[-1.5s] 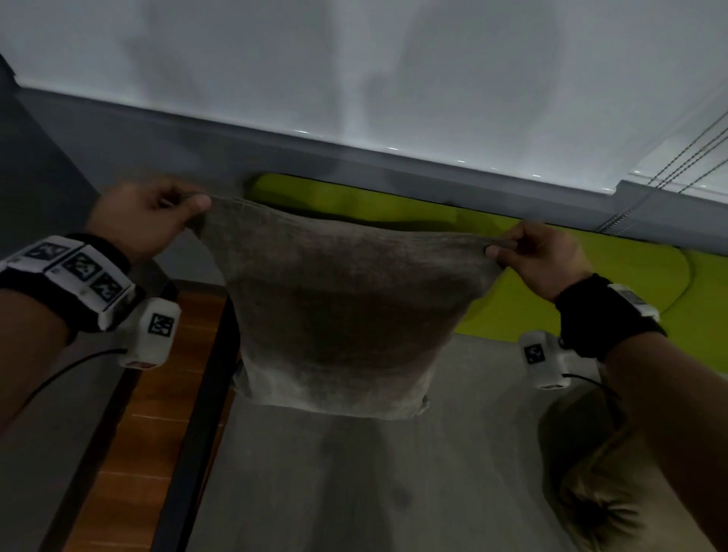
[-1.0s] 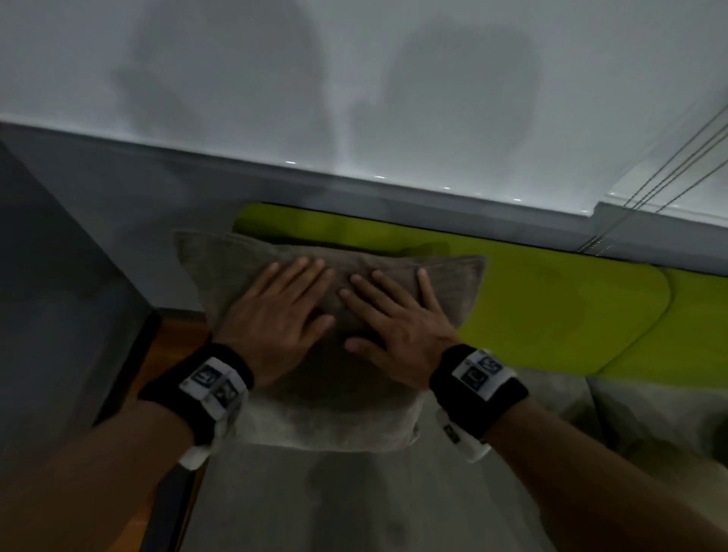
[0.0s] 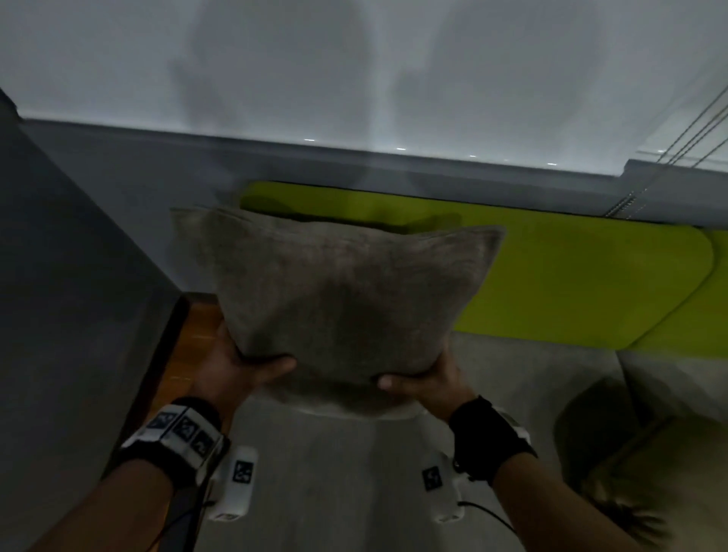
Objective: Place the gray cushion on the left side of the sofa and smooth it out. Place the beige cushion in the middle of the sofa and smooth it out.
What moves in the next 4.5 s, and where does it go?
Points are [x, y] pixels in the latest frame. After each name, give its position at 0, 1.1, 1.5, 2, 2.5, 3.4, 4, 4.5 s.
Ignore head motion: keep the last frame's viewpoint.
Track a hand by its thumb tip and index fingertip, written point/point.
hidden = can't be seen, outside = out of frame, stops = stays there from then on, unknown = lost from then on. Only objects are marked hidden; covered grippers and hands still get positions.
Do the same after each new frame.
gray cushion: [336, 307] [391, 346] stops
beige cushion: [665, 487] [665, 487] outside outside outside outside [703, 371] [725, 368]
left hand: [295, 364]/[256, 292] [676, 535]/[636, 487] outside/[647, 450] outside/[657, 352] [696, 422]/[606, 342] [717, 332]/outside [656, 368]/[633, 359] [680, 323]/[689, 323]
right hand: [383, 391]/[414, 322] outside outside outside outside outside outside outside

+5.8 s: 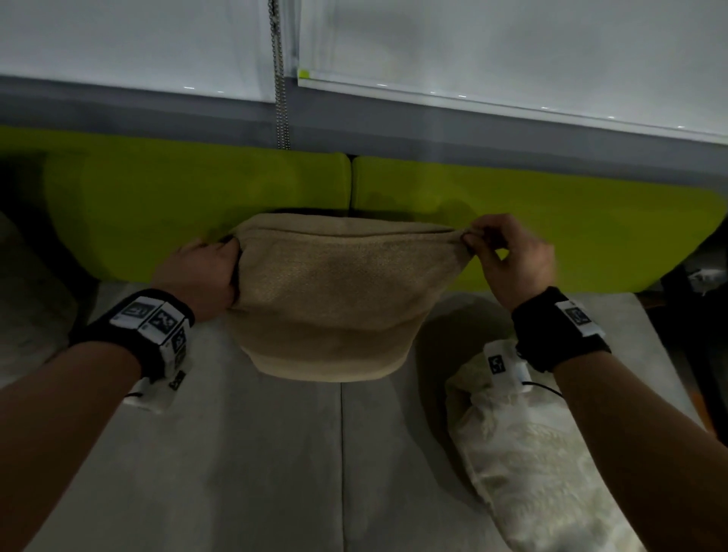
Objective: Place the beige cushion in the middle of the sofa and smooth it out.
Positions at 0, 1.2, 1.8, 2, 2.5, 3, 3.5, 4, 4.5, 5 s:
beige cushion: [339, 296] [339, 288] [342, 285] [343, 287] [339, 287] [335, 284] [331, 271] [335, 286] stops
left hand: [225, 288]/[221, 279] [205, 250]/[220, 233] [226, 256]/[229, 229] [237, 244]/[241, 239] [248, 244]/[243, 232] [229, 248]/[206, 230] [339, 291]/[333, 242] [339, 322]/[330, 278] [268, 231]/[239, 202] [215, 186]/[204, 182]
right hand: [473, 234]/[479, 227] [440, 259]/[443, 247] [447, 296]/[444, 276] [456, 282]/[450, 268] [452, 255]/[453, 250] [442, 270]/[456, 237] [380, 260]/[397, 220] [348, 314]/[343, 270] [424, 232]/[433, 221] [464, 221]/[462, 219]

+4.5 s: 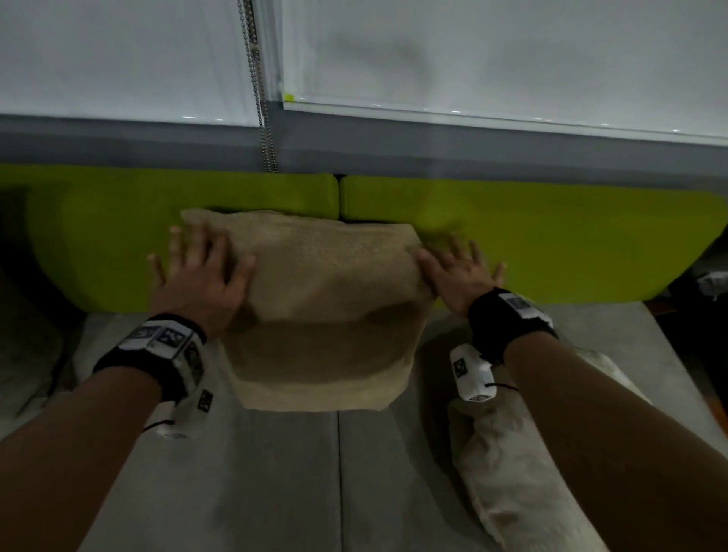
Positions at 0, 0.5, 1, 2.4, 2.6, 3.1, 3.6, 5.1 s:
left hand: [251, 257]/[222, 228] [193, 214]/[184, 210] [154, 213]/[150, 225] [209, 226]/[207, 224] [169, 236]/[169, 236] [178, 271]/[190, 265] [177, 261]/[185, 262] [105, 268]/[117, 273]
right hand: [414, 252]/[425, 239] [456, 238]/[454, 236] [459, 228]/[474, 256] [468, 232]/[468, 235] [464, 269]/[470, 237] [445, 276]/[440, 277] [468, 256]/[463, 265] [488, 231]/[489, 219]

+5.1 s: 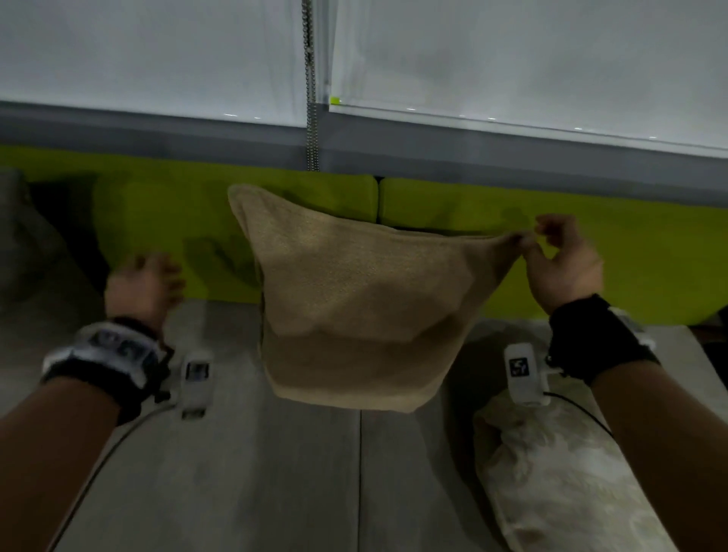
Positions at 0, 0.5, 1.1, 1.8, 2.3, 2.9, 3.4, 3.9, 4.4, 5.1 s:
beige cushion: [364, 310] [358, 309] [341, 260] [377, 312] [373, 311] [375, 313] [378, 314] [375, 313] [378, 313] [380, 318]
left hand: [160, 252]/[171, 258] [361, 405]/[339, 396] [230, 238]/[240, 258] [276, 273]/[246, 274] [336, 313]/[297, 255] [296, 263]/[311, 264] [292, 268]/[294, 271] [271, 252]/[267, 246] [281, 252]/[284, 239] [281, 285]/[274, 279]
right hand: [530, 240]/[532, 228] [361, 328]/[394, 217] [430, 321]/[433, 284] [445, 347]/[472, 308] [462, 296]/[469, 292] [479, 267]/[466, 266] [492, 256]/[492, 259] [519, 232]/[524, 249] [527, 232]/[526, 228] [522, 228]/[519, 234]

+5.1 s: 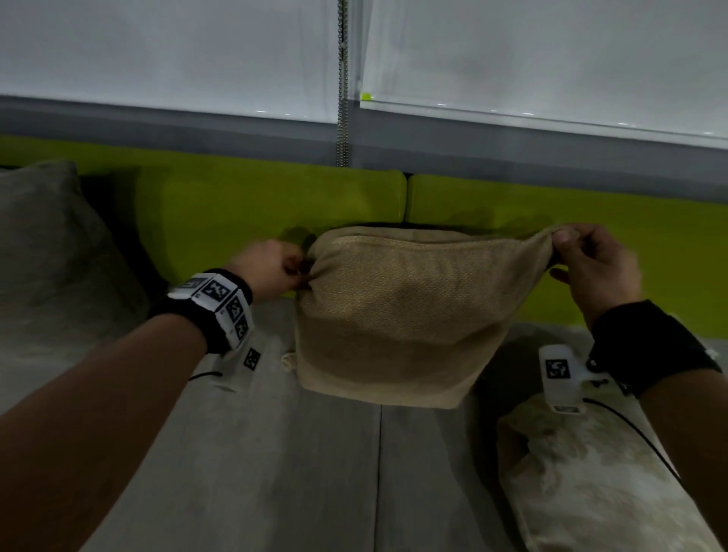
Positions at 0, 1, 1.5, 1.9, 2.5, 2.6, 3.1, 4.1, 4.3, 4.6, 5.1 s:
beige cushion: [404, 314] [385, 308] [392, 298] [383, 306] [383, 306] [382, 299] [385, 306] [390, 299] [386, 311] [390, 306] [384, 303]
left hand: [307, 278]/[300, 272] [366, 292]/[368, 253] [396, 278]/[374, 220] [295, 244]/[266, 220] [286, 239]/[293, 231] [269, 233]/[273, 231] [272, 190]/[278, 195] [390, 251]/[388, 223] [346, 229]/[349, 206] [296, 212]/[292, 215] [296, 280]/[307, 259]
right hand: [558, 226]/[554, 233] [427, 340]/[433, 288] [452, 262]/[470, 225] [562, 274]/[563, 266] [530, 265]/[521, 266] [547, 266]/[538, 270] [555, 229]/[551, 236] [471, 242]/[469, 221] [516, 241]/[512, 215] [553, 241]/[551, 239] [514, 290]/[511, 280]

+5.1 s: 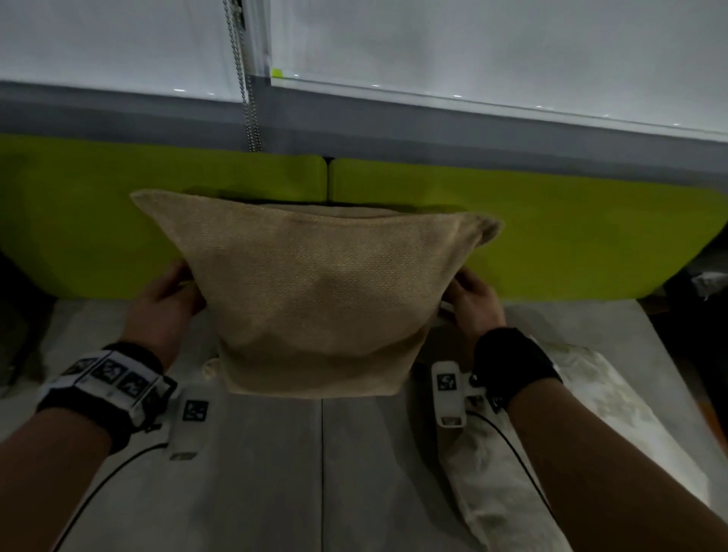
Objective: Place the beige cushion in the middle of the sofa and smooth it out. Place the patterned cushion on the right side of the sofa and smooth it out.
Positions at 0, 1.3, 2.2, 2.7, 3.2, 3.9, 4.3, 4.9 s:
cream floral patterned cushion: [569, 450] [569, 450] [569, 450] [569, 450] [569, 450] outside outside outside
left hand: [204, 282]/[213, 257] [164, 272]/[201, 263] [276, 361]/[227, 282] [276, 413]/[263, 417] [507, 434]/[495, 407] [660, 394]/[554, 374] [726, 350]/[714, 290] [670, 313]/[570, 268]
right hand: [440, 273]/[436, 263] [459, 273]/[438, 272] [370, 364]/[433, 273] [388, 405]/[460, 341] outside outside/[722, 518] outside outside

